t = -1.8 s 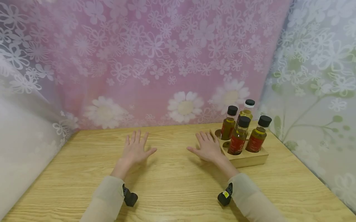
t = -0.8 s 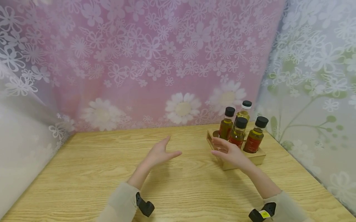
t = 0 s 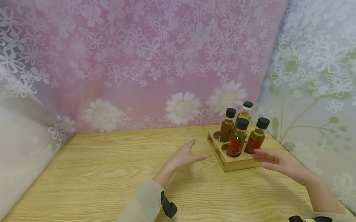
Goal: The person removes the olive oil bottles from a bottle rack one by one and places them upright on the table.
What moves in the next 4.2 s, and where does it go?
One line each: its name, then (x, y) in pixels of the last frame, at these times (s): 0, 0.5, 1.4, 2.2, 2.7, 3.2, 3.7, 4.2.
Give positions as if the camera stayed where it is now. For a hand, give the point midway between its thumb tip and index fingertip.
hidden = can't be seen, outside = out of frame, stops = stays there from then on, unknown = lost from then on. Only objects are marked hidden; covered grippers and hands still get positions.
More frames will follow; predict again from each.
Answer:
wooden four-hole bottle rack: (239, 153) (239, 153) (239, 155) (233, 156) (224, 157) (213, 155) (205, 156) (199, 156)
red-label olive oil bottle: (237, 140) (237, 140) (238, 142) (230, 143) (220, 144) (208, 143) (200, 143) (192, 143)
red-label olive oil bottle: (227, 127) (227, 127) (227, 129) (222, 129) (214, 130) (202, 129) (193, 129) (186, 129)
red-label olive oil bottle: (256, 138) (256, 138) (257, 141) (252, 143) (242, 145) (229, 143) (221, 144) (213, 143)
yellow oil bottle with white collar: (244, 118) (244, 118) (244, 119) (242, 123) (233, 125) (221, 125) (213, 126) (206, 126)
left hand: (205, 146) (219, 148) (229, 154) (222, 154) (213, 154) (200, 154) (192, 155) (185, 155)
right hand: (261, 156) (273, 151) (264, 153) (260, 155) (251, 156) (239, 155) (231, 155) (223, 154)

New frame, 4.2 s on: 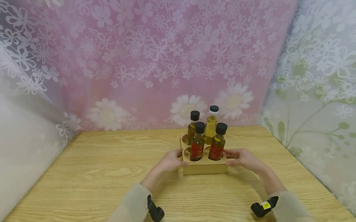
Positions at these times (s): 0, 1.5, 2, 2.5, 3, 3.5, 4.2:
red-label olive oil bottle: (197, 144) (196, 144) (196, 144) (194, 141) (166, 130) (139, 130) (135, 133)
left hand: (190, 155) (200, 137) (201, 139) (200, 134) (172, 124) (146, 123) (139, 127)

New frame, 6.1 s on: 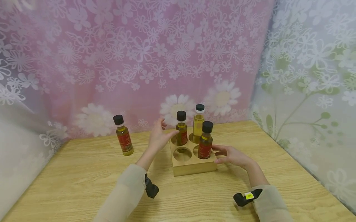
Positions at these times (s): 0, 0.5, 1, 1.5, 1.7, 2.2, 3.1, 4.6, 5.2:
red-label olive oil bottle: (181, 130) (181, 130) (181, 130) (181, 130) (180, 130) (177, 125) (157, 123) (147, 134) (147, 135)
left hand: (175, 124) (182, 123) (186, 124) (187, 127) (185, 127) (184, 120) (163, 116) (153, 127) (152, 127)

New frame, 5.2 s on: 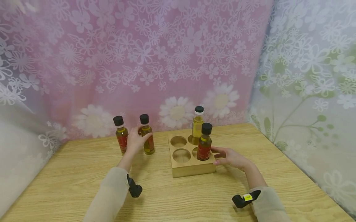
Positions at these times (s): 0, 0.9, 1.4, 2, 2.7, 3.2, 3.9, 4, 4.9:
red-label olive oil bottle: (205, 144) (205, 144) (205, 144) (205, 144) (205, 144) (204, 144) (199, 139) (197, 137) (158, 132)
left hand: (151, 129) (172, 129) (189, 131) (203, 137) (211, 141) (210, 141) (204, 131) (203, 130) (162, 125)

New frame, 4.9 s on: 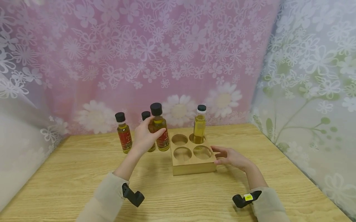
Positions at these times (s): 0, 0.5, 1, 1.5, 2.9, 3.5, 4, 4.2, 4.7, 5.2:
red-label olive oil bottle: (160, 129) (138, 137) (121, 145) (118, 149) stops
left hand: (164, 123) (141, 129) (126, 137) (122, 142) (135, 132) (167, 124) (184, 119) (187, 118) (199, 118) (205, 119)

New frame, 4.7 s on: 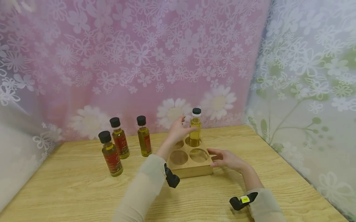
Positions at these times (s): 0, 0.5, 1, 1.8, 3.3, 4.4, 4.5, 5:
yellow oil bottle with white collar: (195, 129) (195, 129) (195, 130) (193, 128) (158, 131) (139, 149) stops
left hand: (194, 120) (200, 122) (201, 123) (198, 120) (163, 121) (143, 137) stops

